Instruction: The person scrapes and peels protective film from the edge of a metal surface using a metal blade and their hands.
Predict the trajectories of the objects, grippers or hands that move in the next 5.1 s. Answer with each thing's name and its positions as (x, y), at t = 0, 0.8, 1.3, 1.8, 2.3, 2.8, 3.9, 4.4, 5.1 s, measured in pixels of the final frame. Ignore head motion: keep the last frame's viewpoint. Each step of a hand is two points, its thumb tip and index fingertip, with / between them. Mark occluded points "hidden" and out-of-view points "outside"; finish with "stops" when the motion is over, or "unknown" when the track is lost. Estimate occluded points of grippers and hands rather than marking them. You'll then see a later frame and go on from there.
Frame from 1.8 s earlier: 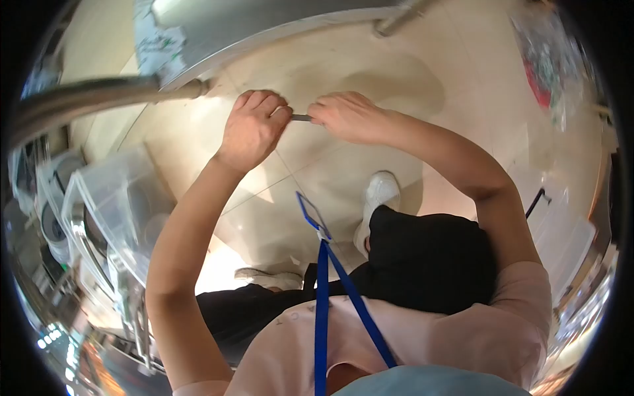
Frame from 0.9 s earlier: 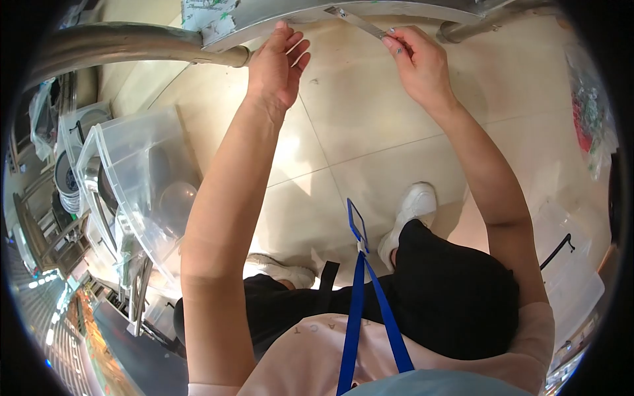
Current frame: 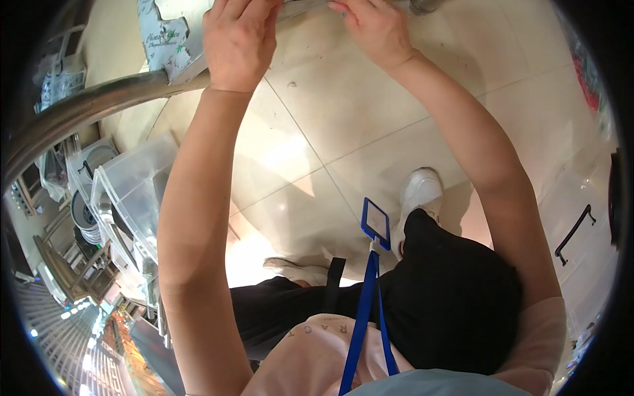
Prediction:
metal utility blade: (305, 2) (282, 11) (269, 12) (270, 17) (267, 21) (295, 13) hidden (298, 5) (289, 8)
left hand: (276, 6)/outside (248, 20)/(254, 18) (239, 17)/(245, 14) (238, 24)/(245, 20) (240, 21)/(246, 19) (282, 15)/(284, 13) (284, 1)/outside outside (260, 9)/(260, 10)
right hand: (341, 5)/(344, 3) (313, 17)/(319, 15) (303, 20)/(310, 19) (301, 23)/(307, 24) (295, 27)/(297, 24) (305, 23)/(309, 23) (311, 22)/(313, 22) (313, 21)/(317, 20) (313, 17)/(321, 17)

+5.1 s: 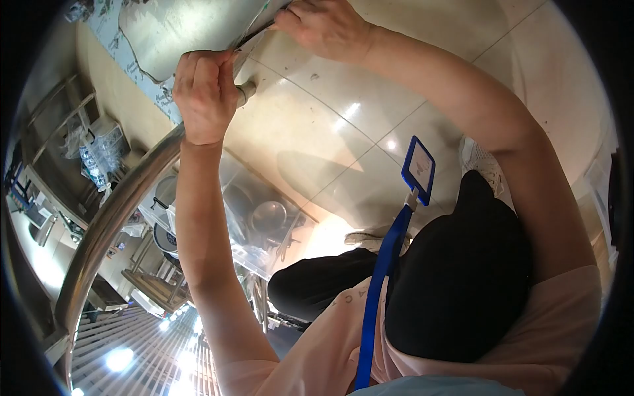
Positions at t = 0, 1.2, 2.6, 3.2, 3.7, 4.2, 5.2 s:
metal utility blade: (254, 35) (256, 34) (224, 62) (250, 46) (262, 43) (254, 32) (252, 40)
left hand: (228, 54)/(227, 57) (231, 48)/(235, 47) (246, 86)/(244, 81) outside/(149, 4) (166, 3)/outside (241, 43)/(237, 39) (234, 50)/(231, 48)
right hand: (285, 27)/(293, 21) (279, 33)/(285, 29) (266, 91)/(274, 100) (283, 69)/(296, 78) (302, 46)/(299, 42) (279, 35)/(292, 29) (271, 46)/(281, 41)

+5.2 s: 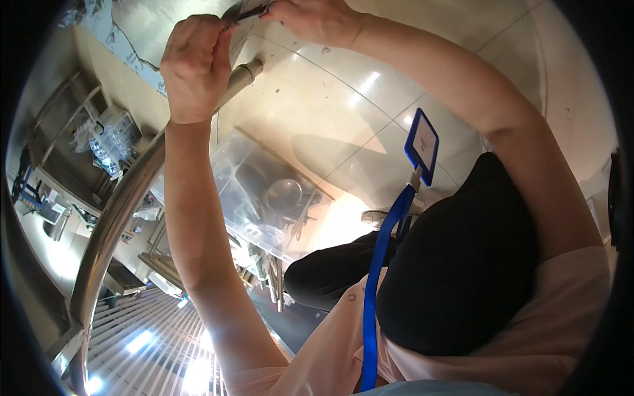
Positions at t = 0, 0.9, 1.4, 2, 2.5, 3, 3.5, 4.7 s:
metal utility blade: (252, 14) (238, 18) (248, 15) (250, 16) (250, 16) (222, 14) hidden hidden
left hand: (230, 26)/(227, 24) (223, 31)/(219, 31) (225, 27)/(224, 25) (225, 29)/(227, 23) (227, 27)/(226, 25) (249, 45)/(244, 27) (244, 25)/(250, 33) (244, 28)/(255, 30)
right hand: (274, 20)/(285, 14) (272, 15)/(286, 10) (269, 18)/(284, 12) (270, 19)/(284, 15) (270, 19)/(281, 14) (261, 35)/(265, 48) outside (251, 23)/(250, 29)

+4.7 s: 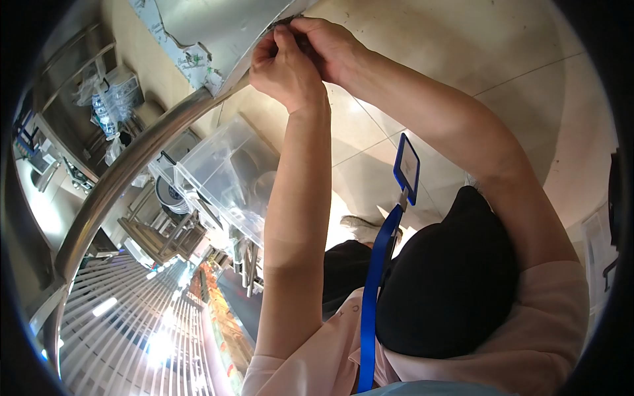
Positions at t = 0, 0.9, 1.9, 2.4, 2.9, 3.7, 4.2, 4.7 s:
metal utility blade: hidden hidden hidden hidden hidden outside (333, 61) (301, 27)
small scrap of protective film: (286, 22) (292, 33) (300, 46) hidden hidden hidden hidden hidden
left hand: (279, 30)/(288, 34) (280, 37)/(288, 44) (272, 48)/(279, 51) unknown
right hand: (285, 26)/(283, 30) (290, 32)/(281, 40) (299, 46)/(297, 51) unknown

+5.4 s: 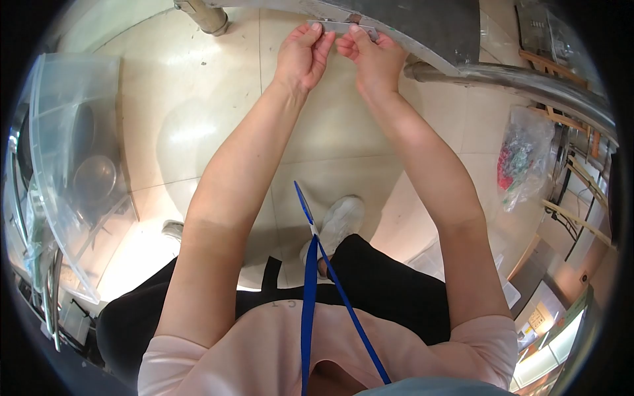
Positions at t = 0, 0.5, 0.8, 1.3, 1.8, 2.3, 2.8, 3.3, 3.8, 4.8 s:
metal utility blade: (341, 28) (340, 28) (347, 28) (346, 26) (346, 24) (347, 27) (344, 30) (339, 28) (337, 28) (285, 44)
left hand: (314, 25)/(317, 26) (314, 20)/(314, 22) (320, 25)/(322, 28) (322, 26)/(324, 26) (326, 27)/(330, 29) (320, 29)/(324, 31) (321, 33)/(327, 34) (318, 33)/(328, 33) (313, 33)/(319, 33) (237, 45)/(248, 41)
right hand: (354, 27)/(350, 31) (353, 33)/(348, 34) (360, 29)/(356, 34) (358, 24)/(353, 29) (351, 21)/(352, 35) (352, 27)/(351, 39) (349, 32)/(352, 43) (343, 27)/(345, 37) (340, 26)/(341, 39) (323, 23)/(317, 24)

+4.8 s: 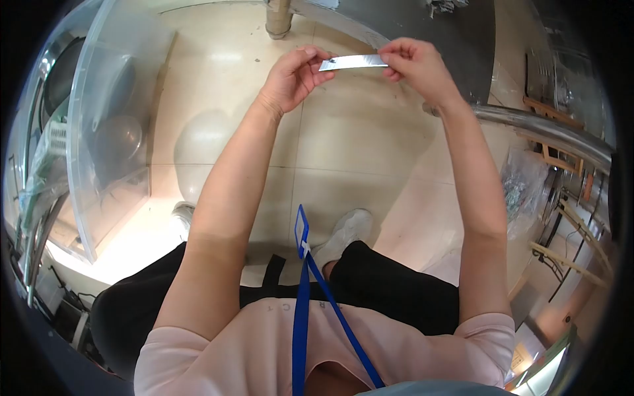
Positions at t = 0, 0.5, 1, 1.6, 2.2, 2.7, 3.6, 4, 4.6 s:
metal utility blade: (354, 62) (293, 3) (291, 5) (291, 5) (297, 5) (295, 7) (291, 8) (340, 28) (297, 10)
left hand: (315, 51)/(324, 50) (289, 13)/(285, 14) (293, 16)/(289, 17) (300, 18)/(295, 20) (300, 18)/(295, 17) (295, 17)/(290, 16) (296, 20)/(292, 26) (334, 41)/(332, 40) (305, 24)/(302, 25)
right hand: (386, 55)/(379, 53) outside outside outside outside outside outside (352, 16)/(351, 11) (310, 2)/outside

